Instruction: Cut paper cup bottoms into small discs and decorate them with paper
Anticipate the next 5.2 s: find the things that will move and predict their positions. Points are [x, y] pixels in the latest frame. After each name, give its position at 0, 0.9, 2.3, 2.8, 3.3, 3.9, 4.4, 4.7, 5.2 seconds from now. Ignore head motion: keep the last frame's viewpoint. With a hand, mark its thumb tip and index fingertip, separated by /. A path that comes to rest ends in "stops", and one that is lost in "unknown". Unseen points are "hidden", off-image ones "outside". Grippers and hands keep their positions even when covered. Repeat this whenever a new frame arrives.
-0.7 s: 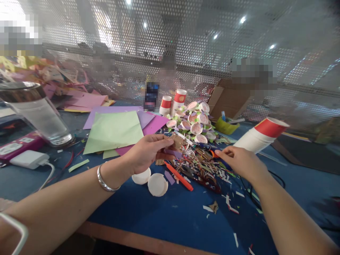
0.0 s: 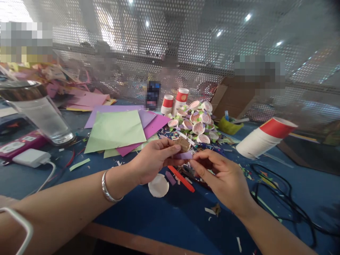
blue hot glue gun: [214, 148] [214, 148] [214, 148] [214, 148] [214, 148] [214, 148] [214, 148] [214, 148] [221, 155]
small brown cardboard piece: [183, 145] [185, 157] [187, 159] [188, 159] [187, 159] [185, 162] [183, 155] [182, 149] [180, 148]
purple paper strip: [185, 155] [195, 172] [192, 171] [192, 171] [192, 176] [186, 178] [173, 167] [170, 161] [169, 159]
left hand: [180, 146]/[181, 150] [189, 161]/[183, 165] [190, 169]/[182, 167] [192, 169]/[183, 167] [189, 166]/[181, 166] [191, 172]/[184, 174] [185, 160]/[180, 161] [183, 152]/[178, 155] [180, 151]/[175, 153]
right hand: [191, 162]/[191, 164] [194, 166]/[199, 165] [189, 164]/[191, 167] [189, 165]/[192, 170] [193, 159]/[191, 164] [194, 161]/[193, 167] [204, 154]/[206, 158] [221, 152]/[224, 155] [220, 160]/[222, 157]

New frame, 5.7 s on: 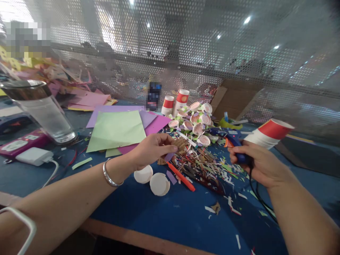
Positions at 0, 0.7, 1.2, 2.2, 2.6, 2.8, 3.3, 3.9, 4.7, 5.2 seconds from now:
blue hot glue gun: [235, 145] [229, 138] [221, 146] [219, 148] [219, 148] [220, 148] [222, 144] [226, 154] [217, 156] [217, 156]
small brown cardboard piece: [181, 145] [181, 144] [177, 146] [177, 147] [177, 147] [177, 147] [178, 148] [178, 148] [174, 139] [171, 137]
purple paper strip: [169, 156] [171, 156] [166, 157] hidden hidden hidden [166, 157] [167, 157] [164, 151] [163, 148]
left hand: [179, 148]/[176, 150] [181, 148]/[176, 150] [176, 151]/[175, 150] [176, 153]/[175, 151] [177, 153]/[175, 151] [176, 154]/[175, 151] [176, 153]/[174, 152] [177, 152]/[175, 152] [173, 143]/[170, 145] [171, 140]/[168, 141]
right hand: [230, 147]/[234, 149] [222, 147]/[224, 152] [212, 157]/[221, 172] [212, 157]/[220, 173] [214, 157]/[222, 173] [213, 157]/[226, 173] [212, 155]/[224, 170] [211, 157]/[228, 163] [181, 173]/[178, 173] [171, 179]/[170, 173]

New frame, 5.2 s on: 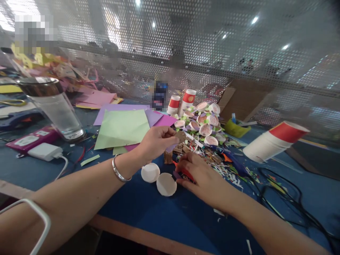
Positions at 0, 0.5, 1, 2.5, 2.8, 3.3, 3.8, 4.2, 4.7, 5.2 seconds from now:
small brown cardboard piece: [180, 137] [180, 136] [181, 137] [192, 153] [188, 148] [192, 157] [191, 159] [192, 158] [197, 160] [199, 159]
purple paper strip: [171, 147] [171, 146] [173, 149] [180, 165] [178, 159] [186, 168] [188, 171] [189, 173] [196, 178] [193, 173]
purple paper strip: [177, 175] [188, 165] [202, 153] [203, 155] [200, 155] [199, 157] [196, 160] [196, 160] [200, 161] [209, 160]
left hand: [179, 140]/[177, 141] [178, 139]/[177, 140] [181, 142]/[178, 142] [191, 154]/[187, 154] [186, 149]/[182, 148] [194, 156]/[188, 155] [198, 158]/[188, 158] [195, 162]/[190, 160] [209, 168]/[192, 161] [205, 164]/[193, 160]
right hand: [179, 179]/[177, 173] [182, 179]/[182, 181] [206, 155]/[207, 149] [207, 152]/[209, 153] [205, 154]/[207, 155] [205, 161]/[204, 162] [203, 164]/[198, 165] [204, 165]/[199, 166] [208, 168]/[201, 168] [215, 165]/[211, 164]

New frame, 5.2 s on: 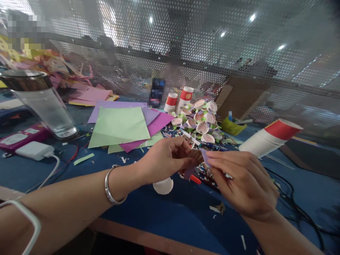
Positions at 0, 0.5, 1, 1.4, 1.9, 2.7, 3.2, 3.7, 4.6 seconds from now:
small brown cardboard piece: [195, 157] [195, 151] [188, 159] [188, 160] [188, 163] [194, 153] [193, 158] [191, 159] [190, 162]
purple paper strip: [189, 171] [188, 165] [174, 169] [175, 170] [177, 171] hidden hidden hidden [180, 173]
purple paper strip: [206, 158] [215, 159] [205, 155] [204, 154] [203, 156] [204, 152] stops
left hand: [201, 162]/[189, 158] [192, 152]/[195, 157] [193, 161]/[192, 165] [192, 162]/[193, 168] [194, 164]/[195, 171] [200, 138]/[198, 163] [199, 156]/[192, 167] [197, 155]/[191, 166] [196, 151]/[196, 165]
right hand: [211, 163]/[207, 162] [217, 165]/[222, 163] [208, 156]/[211, 156] [204, 154]/[209, 155] [205, 156]/[208, 156] [203, 153]/[206, 154] [200, 154]/[203, 155] [194, 156]/[199, 154] [197, 155]/[199, 151]

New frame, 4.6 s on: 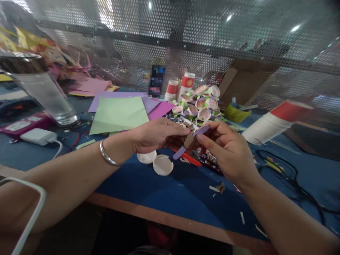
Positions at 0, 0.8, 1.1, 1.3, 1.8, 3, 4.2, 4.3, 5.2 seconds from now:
purple paper strip: [179, 152] [175, 156] [176, 156] [174, 154] [171, 155] hidden hidden hidden hidden
purple paper strip: [202, 130] [165, 160] [153, 170] [153, 169] [152, 166] hidden hidden hidden hidden
white paper cup bottom disc: [163, 165] [163, 165] [163, 165] [163, 165] [163, 165] hidden hidden hidden [179, 157]
left hand: [194, 130]/[194, 143] [174, 164]/[167, 156] [173, 161]/[165, 156] [169, 156]/[166, 157] [171, 158]/[161, 153] [184, 153]/[197, 125] [190, 156]/[199, 135] [191, 155]/[199, 133] [179, 166]/[184, 150]
right hand: [196, 134]/[198, 131] [194, 139]/[197, 137] [194, 139]/[197, 138] [193, 141]/[196, 141] [193, 143]/[194, 145] [194, 147]/[188, 146] [199, 140]/[197, 135] [200, 139]/[197, 134] [200, 137]/[199, 135]

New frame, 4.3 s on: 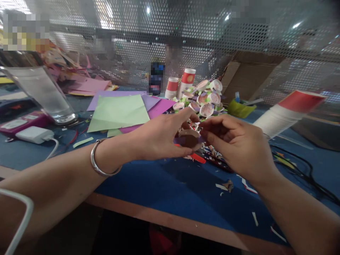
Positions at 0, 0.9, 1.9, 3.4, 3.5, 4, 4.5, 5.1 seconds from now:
small brown cardboard piece: [189, 140] [189, 139] [187, 134] [171, 99] [167, 92] [164, 90] [163, 89] [182, 133]
purple paper strip: hidden hidden [199, 129] [180, 91] [173, 82] [169, 79] [167, 77] [192, 131]
printed cardboard craft model: [179, 128] [179, 128] [179, 128] [179, 128] [179, 128] [167, 134] [170, 129] [187, 149]
left hand: [195, 149]/[202, 126] [182, 162]/[187, 145] [189, 135]/[189, 136] [172, 103]/[172, 104] [168, 95]/[168, 95] [163, 94]/[164, 94] [164, 94]/[164, 91] [182, 136]/[180, 135]
right hand: [203, 133]/[200, 128] [203, 130]/[202, 128] [209, 122]/[208, 124] [201, 138]/[203, 141] [188, 135]/[190, 137] [165, 139]/[161, 134] [168, 133]/[167, 127] [183, 152]/[186, 149]

